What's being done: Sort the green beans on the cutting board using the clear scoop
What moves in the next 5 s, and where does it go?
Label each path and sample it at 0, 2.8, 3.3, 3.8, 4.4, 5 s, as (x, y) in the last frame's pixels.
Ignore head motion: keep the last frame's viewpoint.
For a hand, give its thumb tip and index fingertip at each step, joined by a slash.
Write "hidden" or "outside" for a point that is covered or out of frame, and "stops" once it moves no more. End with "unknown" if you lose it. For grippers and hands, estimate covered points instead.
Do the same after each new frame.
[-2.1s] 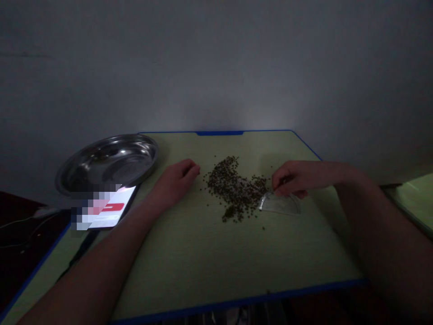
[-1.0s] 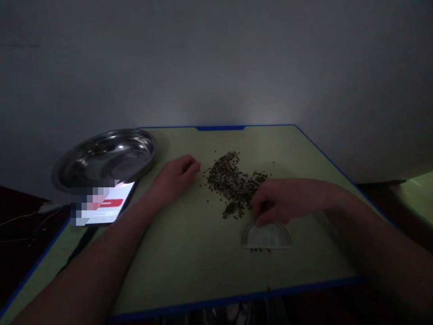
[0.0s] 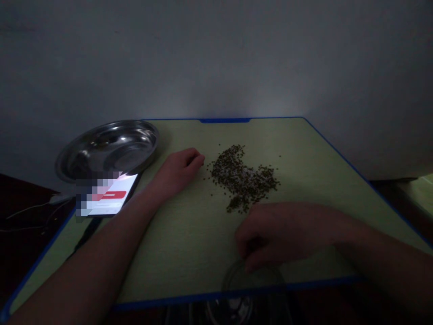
clear plastic protractor scoop: (254, 278) (280, 204) (279, 204) (269, 214) (263, 220) (252, 246)
right hand: (249, 273)/(257, 270) (272, 195)/(275, 195) (272, 195)/(274, 195) (264, 203)/(266, 204) (253, 207)/(255, 211) (240, 233)/(244, 234)

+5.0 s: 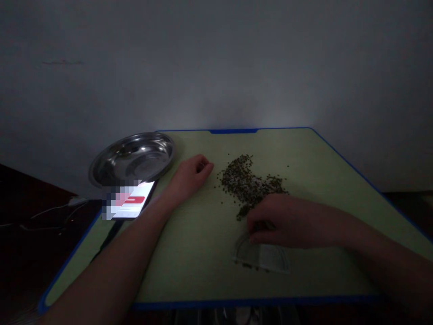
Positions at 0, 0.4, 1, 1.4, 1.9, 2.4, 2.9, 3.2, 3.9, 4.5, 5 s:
clear plastic protractor scoop: (262, 254) (260, 276) (256, 286) (260, 232) (285, 207) (279, 208) (272, 220) (269, 230) (264, 252) (259, 280) (260, 253)
right hand: (251, 241)/(255, 242) (249, 264)/(254, 262) (247, 281)/(250, 277) (250, 221)/(254, 226) (269, 198)/(279, 204) (264, 199)/(272, 205) (261, 209)/(266, 213) (257, 219)/(262, 223) (252, 243)/(255, 246) (245, 269)/(252, 268) (249, 243)/(257, 246)

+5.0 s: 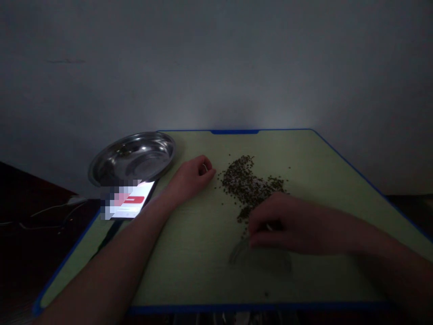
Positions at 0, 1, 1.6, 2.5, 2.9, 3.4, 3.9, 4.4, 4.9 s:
clear plastic protractor scoop: (260, 256) (279, 215) (296, 208) (269, 234) (254, 253) (246, 288) (261, 216) (297, 199) (311, 181)
right hand: (250, 246)/(257, 249) (266, 203)/(276, 210) (285, 196)/(293, 199) (259, 218)/(266, 222) (246, 237)/(249, 241) (235, 271)/(241, 274) (252, 204)/(262, 211) (290, 190)/(297, 194) (302, 171)/(314, 178)

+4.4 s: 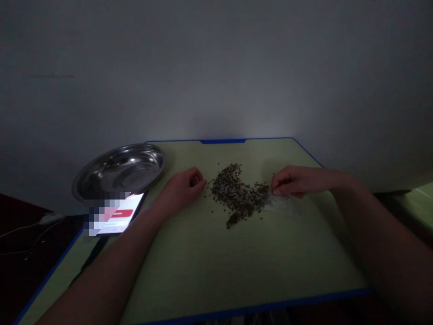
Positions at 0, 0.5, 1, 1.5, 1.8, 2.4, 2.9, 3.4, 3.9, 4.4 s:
clear plastic protractor scoop: (281, 203) (292, 186) (264, 177) (246, 211) (246, 214) (241, 224) (253, 217) (245, 234) (254, 211) (229, 204)
right hand: (274, 196)/(282, 198) (284, 178)/(295, 183) (262, 165)/(268, 173) (236, 197)/(243, 206) (237, 201)/(246, 209) (234, 211)/(240, 219) (241, 209)/(247, 215) (237, 219)/(243, 225) (246, 200)/(254, 207) (235, 202)/(224, 194)

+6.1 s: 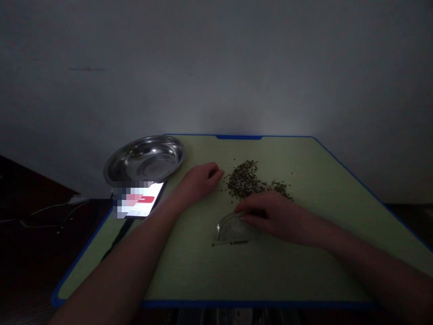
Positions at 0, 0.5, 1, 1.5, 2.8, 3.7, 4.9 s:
clear plastic protractor scoop: (237, 228) (243, 231) (233, 245) (248, 270) (255, 288) (253, 242) (250, 223)
right hand: (244, 218)/(235, 218) (250, 223)/(247, 226) (238, 231)/(232, 232) (254, 256)/(254, 256) (272, 280)/(270, 283) (268, 246)/(275, 253) (262, 226)/(268, 233)

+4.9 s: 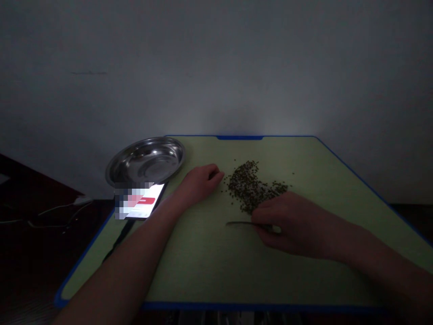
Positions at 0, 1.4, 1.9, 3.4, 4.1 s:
clear plastic protractor scoop: (250, 225) (299, 165) (304, 162) (310, 190) (314, 215)
right hand: (263, 228)/(269, 235) (299, 164)/(290, 155) (311, 161)/(300, 154) (303, 184)/(306, 188) (310, 209)/(320, 209)

